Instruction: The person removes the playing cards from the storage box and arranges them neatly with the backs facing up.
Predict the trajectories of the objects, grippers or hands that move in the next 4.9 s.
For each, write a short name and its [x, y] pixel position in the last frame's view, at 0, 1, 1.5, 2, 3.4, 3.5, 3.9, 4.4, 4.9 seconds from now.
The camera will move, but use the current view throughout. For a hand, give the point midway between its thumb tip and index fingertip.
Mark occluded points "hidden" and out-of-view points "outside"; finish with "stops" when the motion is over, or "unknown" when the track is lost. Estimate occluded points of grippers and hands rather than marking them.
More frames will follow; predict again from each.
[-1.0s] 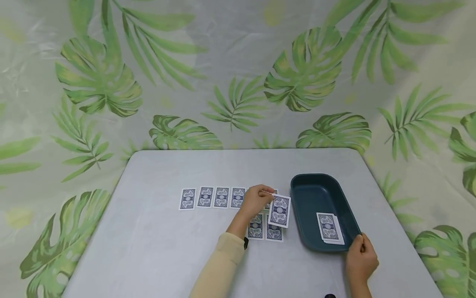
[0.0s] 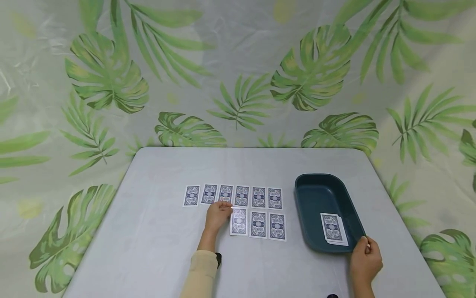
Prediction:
blue-backed playing card: [332, 227] [332, 227] [332, 227] [332, 227] [332, 227] [333, 228] [335, 227] [332, 220] [316, 215]
left hand: [236, 207] [233, 204] [273, 196] [325, 205] [329, 222] [329, 220] [330, 215] [330, 205] [316, 198]

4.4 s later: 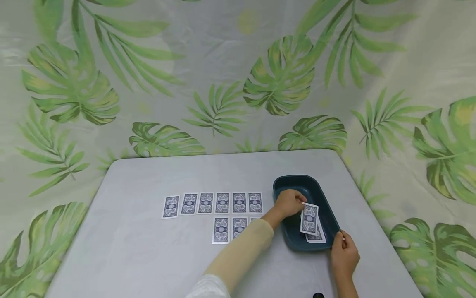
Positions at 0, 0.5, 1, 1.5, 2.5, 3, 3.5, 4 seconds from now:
blue-backed playing card: [309, 219] [294, 215] [271, 209] [240, 209] [202, 222] [200, 229] stops
left hand: [306, 204] [293, 198] [270, 191] [237, 191] [198, 207] [198, 213] [197, 214] [214, 204]

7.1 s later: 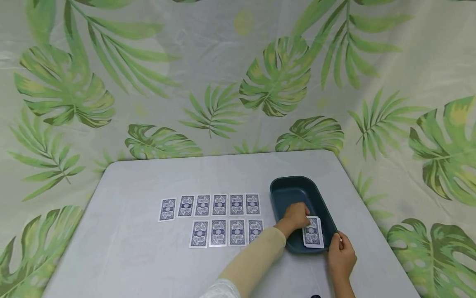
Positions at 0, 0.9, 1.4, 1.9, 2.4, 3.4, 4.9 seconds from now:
blue-backed playing card: [311, 231] [304, 216] [287, 200] [262, 193] [232, 197] [184, 215] [180, 234]
left hand: [310, 219] [304, 205] [285, 187] [262, 180] [232, 183] [185, 200] [176, 216]

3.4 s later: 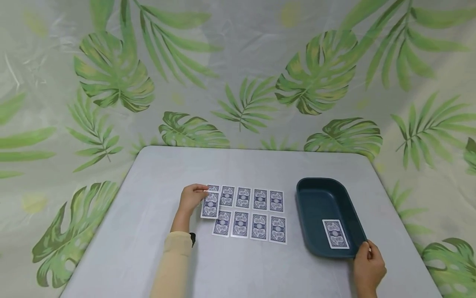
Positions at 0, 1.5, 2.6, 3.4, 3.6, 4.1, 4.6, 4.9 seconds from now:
blue-backed playing card: [210, 204] [204, 222] stops
left hand: [212, 191] [202, 204] [263, 192] [318, 202] [324, 206] [335, 221] [336, 228] [339, 233]

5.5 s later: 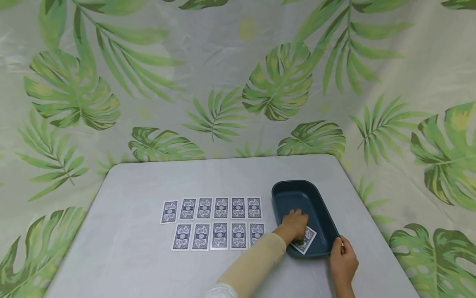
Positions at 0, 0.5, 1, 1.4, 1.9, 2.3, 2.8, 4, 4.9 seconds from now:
blue-backed playing card: [303, 239] [302, 241] [300, 242] [298, 242] [299, 241] [297, 233] [282, 214] [186, 220] hidden
left hand: [307, 232] [306, 231] [304, 234] [304, 237] [305, 231] [302, 219] [283, 200] [187, 204] unknown

